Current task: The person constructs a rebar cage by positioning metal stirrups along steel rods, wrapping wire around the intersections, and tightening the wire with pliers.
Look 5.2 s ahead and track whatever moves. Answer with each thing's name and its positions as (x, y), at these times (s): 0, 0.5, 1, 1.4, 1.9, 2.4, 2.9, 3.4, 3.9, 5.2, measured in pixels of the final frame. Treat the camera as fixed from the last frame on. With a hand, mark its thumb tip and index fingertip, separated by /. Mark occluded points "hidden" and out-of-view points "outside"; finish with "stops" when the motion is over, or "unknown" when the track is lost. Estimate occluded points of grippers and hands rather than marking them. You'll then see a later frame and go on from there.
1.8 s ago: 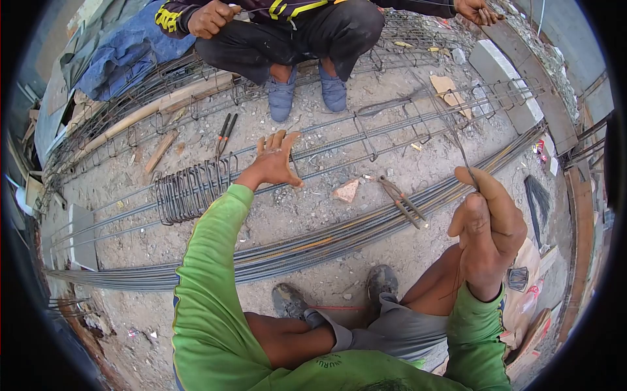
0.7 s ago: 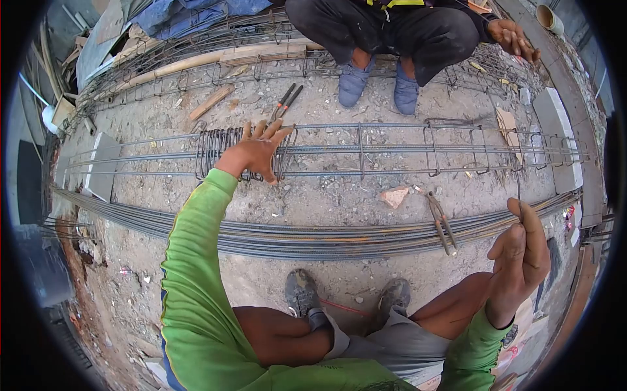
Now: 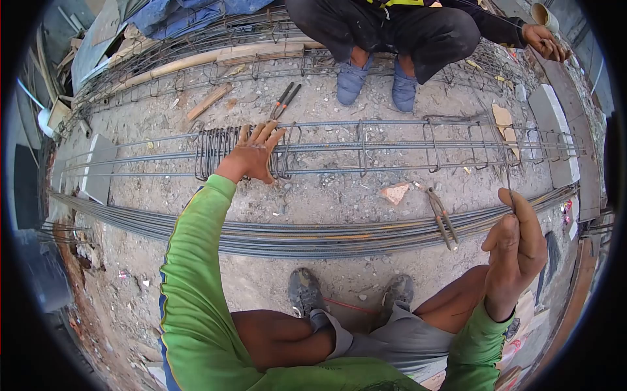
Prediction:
thin tie wire: (508, 178) (463, 171) (464, 166) (495, 174) (485, 174) (474, 174) (503, 176) (467, 183) hidden (361, 205)
bunch of metal stirrups: (225, 152) (221, 152) (220, 151) (187, 154) stops
left hand: (269, 186)/(280, 128) (280, 181)/(278, 135) (241, 178)/(242, 137) (208, 179)/(207, 138) (283, 180)/(301, 127) (287, 180)/(300, 127) unknown
right hand: (513, 216)/(508, 191) (475, 213)/(468, 189) (474, 203)/(470, 182) (503, 212)/(500, 190) (492, 215)/(490, 191) (483, 214)/(480, 192) (506, 217)/(502, 191) (491, 230)/(485, 195) (357, 241)/(361, 199) (365, 217)/(358, 215)

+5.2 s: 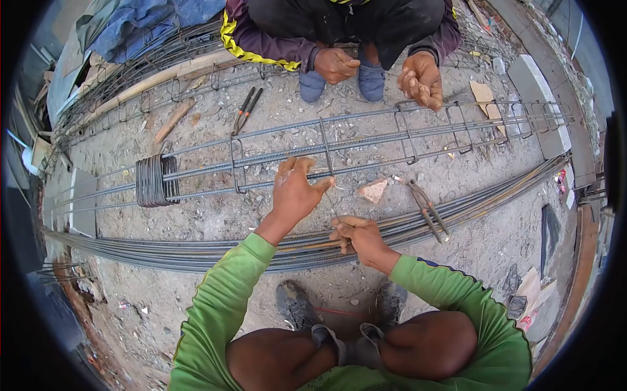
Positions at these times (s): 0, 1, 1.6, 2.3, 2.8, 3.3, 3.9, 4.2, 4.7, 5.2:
thin tie wire: (333, 213) (332, 185) (333, 183) (335, 172) (334, 171) (337, 171) (336, 174) (334, 175) (333, 176) (333, 184)
left hand: (333, 183)/(313, 167) (334, 169)/(324, 167) (333, 171)/(326, 170) (333, 171)/(326, 170) (333, 177)/(328, 177) (333, 179)/(329, 179) (334, 176)/(329, 176) (335, 176)/(331, 175) (335, 178)/(333, 177) (328, 180)/(329, 179)
right hand: (338, 225)/(331, 224) (332, 197)/(328, 197) (335, 194)/(332, 196) (348, 174)/(347, 176) (340, 164)/(353, 156) (355, 175)/(353, 163) (350, 197)/(348, 178) (340, 196)/(339, 183) (346, 192)/(339, 179) (338, 201)/(339, 197)

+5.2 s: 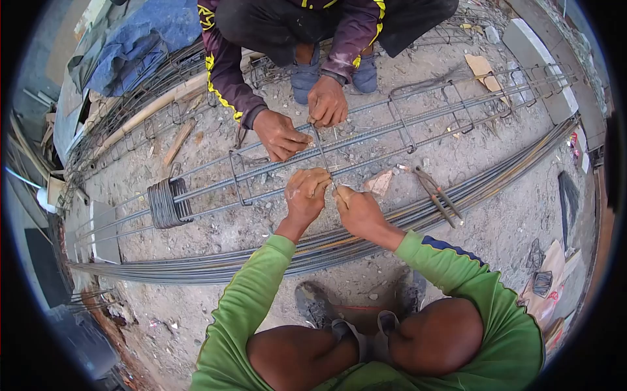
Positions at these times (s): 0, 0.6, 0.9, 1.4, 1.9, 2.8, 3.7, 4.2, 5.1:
rusty steel pliers: (435, 194) (435, 194) (435, 194) (435, 194) (423, 190) (353, 192) (350, 208) (362, 197) (360, 208)
rectangular metal stirrup: (320, 150) (315, 150) (315, 150) (315, 150) (312, 150) (306, 152) (318, 150) stops
right hand: (338, 200)/(340, 196) (347, 170)/(344, 172) (336, 199)/(333, 202) (373, 196)/(376, 185) (432, 208)/(438, 195) (371, 213)/(358, 188) (364, 244)/(375, 213) (386, 221)/(378, 199) (369, 229)/(364, 229)

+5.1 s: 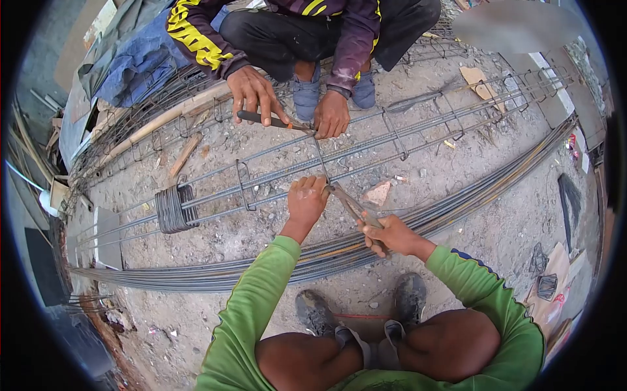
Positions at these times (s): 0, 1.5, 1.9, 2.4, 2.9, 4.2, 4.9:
rusty steel pliers: (357, 213) (362, 203) (355, 212) (361, 202) (357, 211) (374, 229) (374, 229)
thin tie wire: (328, 186) (325, 184) (307, 197) (321, 206) (332, 206) (364, 230) (376, 212)
left hand: (326, 189)/(323, 182) (321, 193)/(318, 177) (297, 212)/(297, 197) (313, 222)/(318, 213) (328, 216)/(330, 204) (355, 234)/(355, 234) (365, 232)/(374, 238)
right hand: (366, 234)/(362, 235) (375, 225)/(376, 213) (362, 247)/(355, 239) (371, 227)/(376, 220) (356, 244)/(363, 229) (373, 230)/(377, 221) (377, 193)/(372, 196)

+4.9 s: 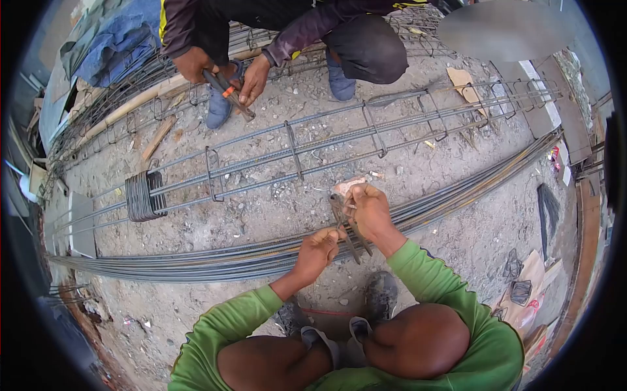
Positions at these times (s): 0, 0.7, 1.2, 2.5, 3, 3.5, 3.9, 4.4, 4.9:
thin tie wire: (348, 210) (282, 216) (217, 200) (214, 203) (214, 204) (213, 204) (210, 206) (212, 203) (215, 202)
left hand: (336, 231)/(344, 236) (285, 256)/(295, 261) (263, 277)/(275, 281) (210, 198)/(206, 195) (213, 199)/(209, 195) (207, 199)/(205, 198) stops
right hand: (350, 190)/(345, 193) (299, 206)/(289, 205) (221, 199)/(219, 204) (218, 207)/(213, 208) (219, 213)/(214, 213) (219, 210)/(215, 208) (210, 217)/(210, 210) (215, 222)/(219, 209) (217, 219)/(220, 202)

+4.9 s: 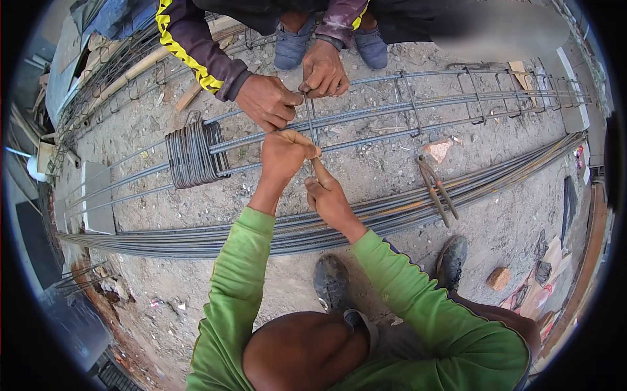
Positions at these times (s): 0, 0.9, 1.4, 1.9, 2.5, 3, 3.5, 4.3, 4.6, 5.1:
rusty steel pliers: (435, 188) (435, 188) (435, 188) (435, 188) (435, 188) (435, 188) (435, 188) (435, 188) (430, 180) (384, 212)
thin tie wire: (315, 159) (323, 151) (316, 150) (311, 151) (317, 157) (321, 155) (310, 173) (325, 182) stops
rectangular metal stirrup: (312, 122) (304, 124) (300, 122) (296, 122) (305, 124) (308, 124) (298, 126) (298, 130) (299, 126) (293, 130)
left hand: (315, 149)/(312, 148) (315, 152)/(309, 152) (314, 156)/(312, 159) (312, 158)/(310, 159) (316, 159)/(313, 161) (317, 161)/(314, 161) (311, 165)/(311, 164) (314, 162)/(310, 159) (317, 163)/(306, 153) (314, 162)/(302, 156)
right hand: (311, 180)/(312, 158) (340, 147)/(344, 144) (332, 136)/(340, 129) (328, 158)/(320, 145) (333, 173)/(329, 156) (338, 162)/(326, 151) (315, 185)/(313, 182) (341, 189)/(335, 190) (436, 194)/(449, 189) (387, 215)/(383, 217)

